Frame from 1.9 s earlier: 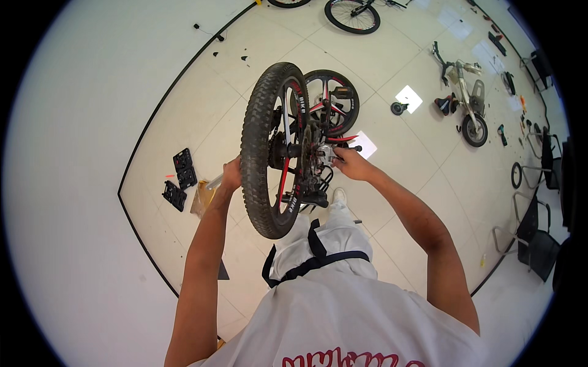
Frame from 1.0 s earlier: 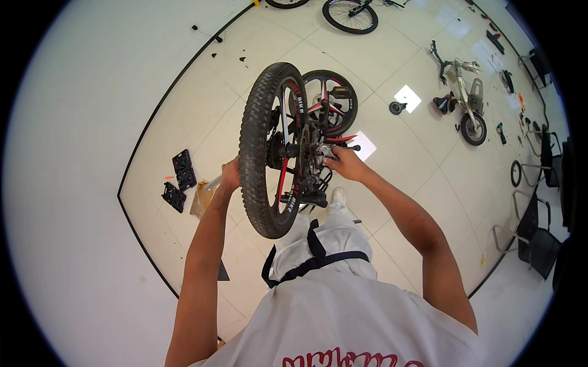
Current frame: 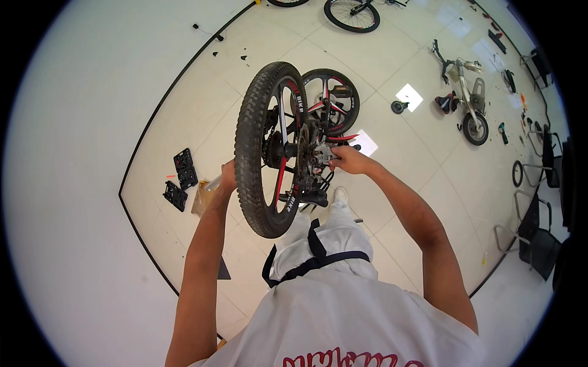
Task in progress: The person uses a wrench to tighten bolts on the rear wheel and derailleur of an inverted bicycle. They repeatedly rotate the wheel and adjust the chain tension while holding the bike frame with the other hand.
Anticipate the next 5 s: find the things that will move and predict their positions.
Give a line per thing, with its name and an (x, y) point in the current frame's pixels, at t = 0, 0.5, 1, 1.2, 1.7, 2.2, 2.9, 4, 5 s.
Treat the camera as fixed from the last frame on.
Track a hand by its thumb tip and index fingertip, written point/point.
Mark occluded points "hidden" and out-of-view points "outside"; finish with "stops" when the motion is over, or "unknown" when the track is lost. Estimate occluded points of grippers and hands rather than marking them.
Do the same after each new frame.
small silver adjustable wrench: (345, 159) (351, 146) (352, 142) (354, 151) (345, 160) (350, 142) (348, 168) (351, 157) (334, 157)
right hand: (331, 163)/(332, 164) (338, 154)/(327, 144) (339, 150)/(329, 143) (340, 156)/(329, 146) (339, 164)/(331, 150) (342, 149)/(331, 139) (343, 169)/(331, 160) (333, 164)/(337, 153) (315, 153)/(318, 150)

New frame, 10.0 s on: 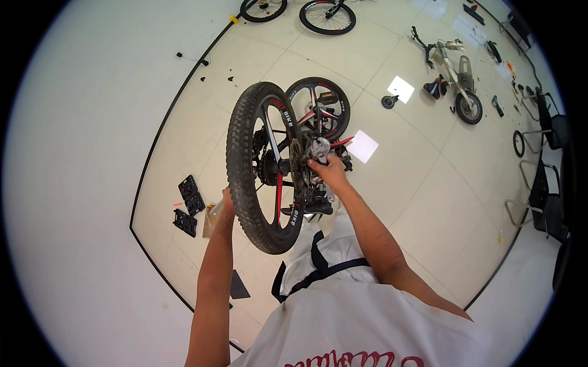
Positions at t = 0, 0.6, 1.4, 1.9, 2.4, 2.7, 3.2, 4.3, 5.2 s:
black and red bicycle: (290, 162) (287, 163) (286, 165) (287, 163) (272, 165) (276, 164) (270, 165) (280, 159) (293, 161)
small silver adjustable wrench: (326, 166) (348, 164) (333, 167) (389, 203) (382, 219) (386, 205) (338, 193) (385, 204) (367, 286)
large silver adjustable wrench: (221, 205) (223, 204) (224, 205) (234, 185) hidden hidden hidden hidden (230, 186)
black kickstand: hidden (340, 168) (324, 173) (376, 204) (376, 216) (376, 201) (381, 199) stops
left hand: (245, 191)/(242, 190) (244, 188)/(239, 184) (247, 184)/(239, 176) (241, 183)/(234, 178) (221, 195)/(220, 195) (233, 196)/(230, 196) (239, 198)/(235, 198) (252, 189)/(248, 188) (244, 183)/(242, 179)
right hand: (310, 166)/(314, 163) (334, 156)/(335, 158) (319, 169)/(322, 161) (382, 187)/(385, 191) (382, 206)/(383, 210) (384, 198)/(383, 201) (334, 193)/(333, 191) (383, 202)/(383, 200) (366, 280)/(365, 285)

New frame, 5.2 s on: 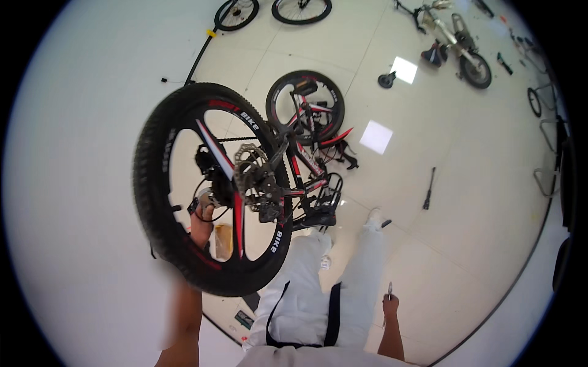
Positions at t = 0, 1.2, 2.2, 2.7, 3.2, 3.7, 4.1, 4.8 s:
black and red bicycle: (271, 170) (248, 179) (241, 184) (240, 187) (247, 180) (249, 182) (256, 175) (254, 178)
small silver adjustable wrench: (389, 301) (311, 275) (279, 278) (283, 279) (295, 293) (311, 293) (313, 296) (307, 300)
large silver adjustable wrench: (200, 209) (239, 202) (233, 208) (234, 215) (230, 206) (226, 203) (250, 221) (285, 185)
left hand: (214, 204)/(215, 199) (256, 187)/(253, 191) (246, 192)/(246, 196) (245, 194)/(245, 200) (243, 192)/(242, 195) (230, 194)/(234, 193) (252, 201)/(258, 212) (271, 164)/(290, 171)
right hand: (387, 294)/(386, 299) (279, 243)/(300, 239) (255, 251)/(268, 251) (259, 252)/(270, 250) (280, 273)/(295, 259) (293, 272)/(313, 258) (296, 272)/(319, 259) (292, 275)/(314, 263)

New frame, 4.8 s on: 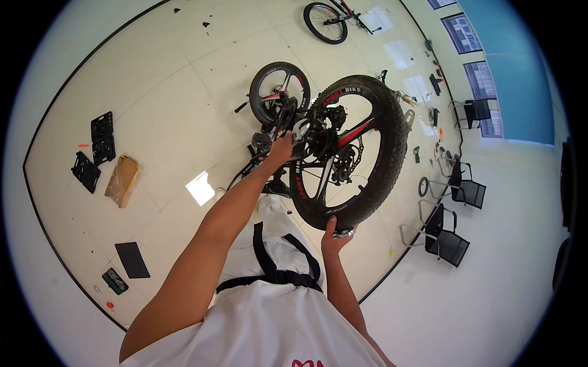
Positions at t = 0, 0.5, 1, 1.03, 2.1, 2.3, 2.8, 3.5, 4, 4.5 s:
black and red bicycle: (317, 142) (314, 139) (316, 132) (319, 132) (340, 143) (341, 141) (338, 141) (341, 142) (331, 138) (342, 142)
small silver adjustable wrench: (342, 235) (342, 231) (313, 226) (314, 225) (315, 144) (318, 145) (306, 151) (317, 158) (319, 177) (326, 183)
large silver adjustable wrench: (285, 151) (257, 166) (313, 190) (310, 190) (290, 202) (290, 202) (293, 205) (296, 203) (284, 219) (298, 205)
left hand: (291, 131)/(290, 143) (274, 143)/(270, 159) (336, 208)/(316, 183) (335, 209)/(314, 184) (312, 198)/(292, 176) (312, 199)/(291, 177) (316, 203)/(290, 174) (316, 198)/(296, 182) (304, 212)/(289, 201) (322, 204)/(306, 187)
right hand: (333, 217)/(349, 210) (332, 215)/(347, 209) (301, 223)/(314, 209) (301, 225)/(312, 211) (318, 137)/(308, 144) (322, 135)/(311, 145) (311, 142)/(302, 151) (320, 153)/(310, 158) (320, 168)/(313, 175) (325, 175)/(321, 184)

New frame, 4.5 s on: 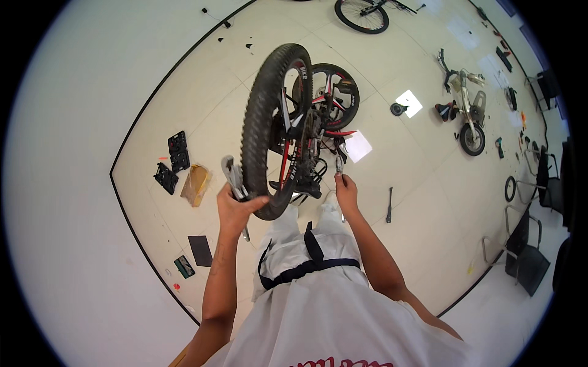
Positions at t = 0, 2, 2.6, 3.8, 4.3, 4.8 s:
black and red bicycle: (297, 131) (280, 122) (288, 126) (282, 93) stops
small silver adjustable wrench: (341, 183) (322, 217) (313, 220) (271, 167) (270, 174) (276, 175)
large silver adjustable wrench: (238, 195) (195, 151) (279, 52) (314, 57) (314, 57) (320, 60)
left hand: (269, 197)/(255, 181) (208, 148)/(207, 148) (280, 77)/(297, 58) (311, 80)/(330, 73) (311, 81)/(328, 72) (314, 83)/(338, 77)
right hand: (337, 174)/(336, 185) (299, 204)/(325, 202) (291, 205)/(314, 212) (275, 153)/(271, 163) (278, 159)/(288, 157) (282, 158)/(286, 162)

